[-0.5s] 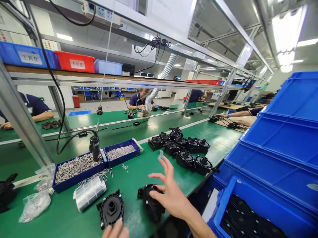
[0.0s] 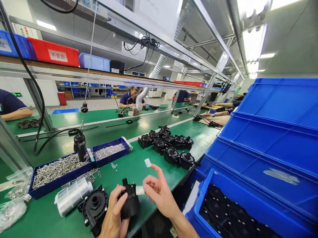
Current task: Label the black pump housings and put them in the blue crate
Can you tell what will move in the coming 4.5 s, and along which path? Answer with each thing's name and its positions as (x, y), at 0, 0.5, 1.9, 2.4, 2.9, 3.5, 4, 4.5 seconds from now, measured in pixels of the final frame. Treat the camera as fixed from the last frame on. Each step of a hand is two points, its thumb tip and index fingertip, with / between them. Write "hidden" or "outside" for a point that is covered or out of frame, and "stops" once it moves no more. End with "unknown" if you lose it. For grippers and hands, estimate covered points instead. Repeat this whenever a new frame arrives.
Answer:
black pump housing: (129, 201) (128, 199) (116, 181) stops
black pump housing: (171, 155) (171, 155) hidden hidden hidden (133, 205) stops
small silver label: (148, 163) (139, 173) hidden hidden hidden (138, 219) (135, 218) (135, 216)
small silver label: (140, 190) (132, 210) hidden hidden hidden hidden hidden hidden
right hand: (143, 183)/(149, 166) (136, 203)/(140, 177) unknown

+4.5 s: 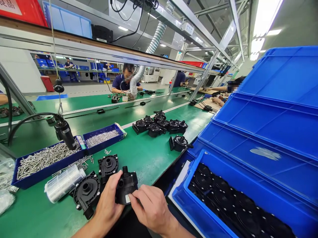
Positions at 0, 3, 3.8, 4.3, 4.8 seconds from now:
black pump housing: (88, 191) (130, 171) outside outside outside
black pump housing: (108, 166) (114, 161) outside hidden hidden
black pump housing: (127, 187) hidden hidden (217, 172) (208, 167)
right hand: (133, 195)/(134, 202) (123, 154)/(116, 155) outside/(265, 230) outside/(272, 223) outside/(275, 236)

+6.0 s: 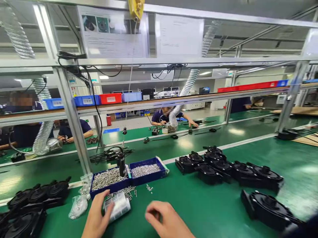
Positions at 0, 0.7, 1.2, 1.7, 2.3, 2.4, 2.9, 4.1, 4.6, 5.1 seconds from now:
black pump housing: (210, 174) (210, 174) (210, 174) (210, 174) (210, 174) (210, 174) (210, 174) (210, 174) (210, 174) (196, 182)
roll of silver labels: (117, 206) (115, 197) (117, 201) (119, 205) (123, 205) (123, 205) (122, 206) (119, 210) (123, 200) (120, 207)
left hand: (111, 201)/(109, 190) (120, 198)/(118, 190) unknown

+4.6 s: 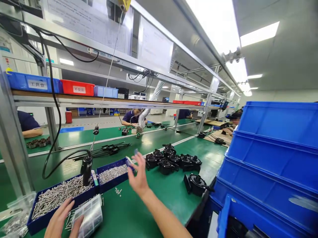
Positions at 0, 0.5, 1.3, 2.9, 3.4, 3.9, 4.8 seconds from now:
black pump housing: (167, 167) (158, 175) outside outside outside outside outside
black pump housing: (197, 184) (197, 184) (197, 184) (197, 184) (197, 184) (165, 198) (132, 200)
roll of silver labels: (88, 216) (83, 227) stops
small silver label: hidden hidden (128, 193) hidden hidden hidden (139, 192)
right hand: (132, 169)/(135, 157) (157, 167)/(167, 154) (126, 233)/(139, 191) outside/(136, 197) unknown

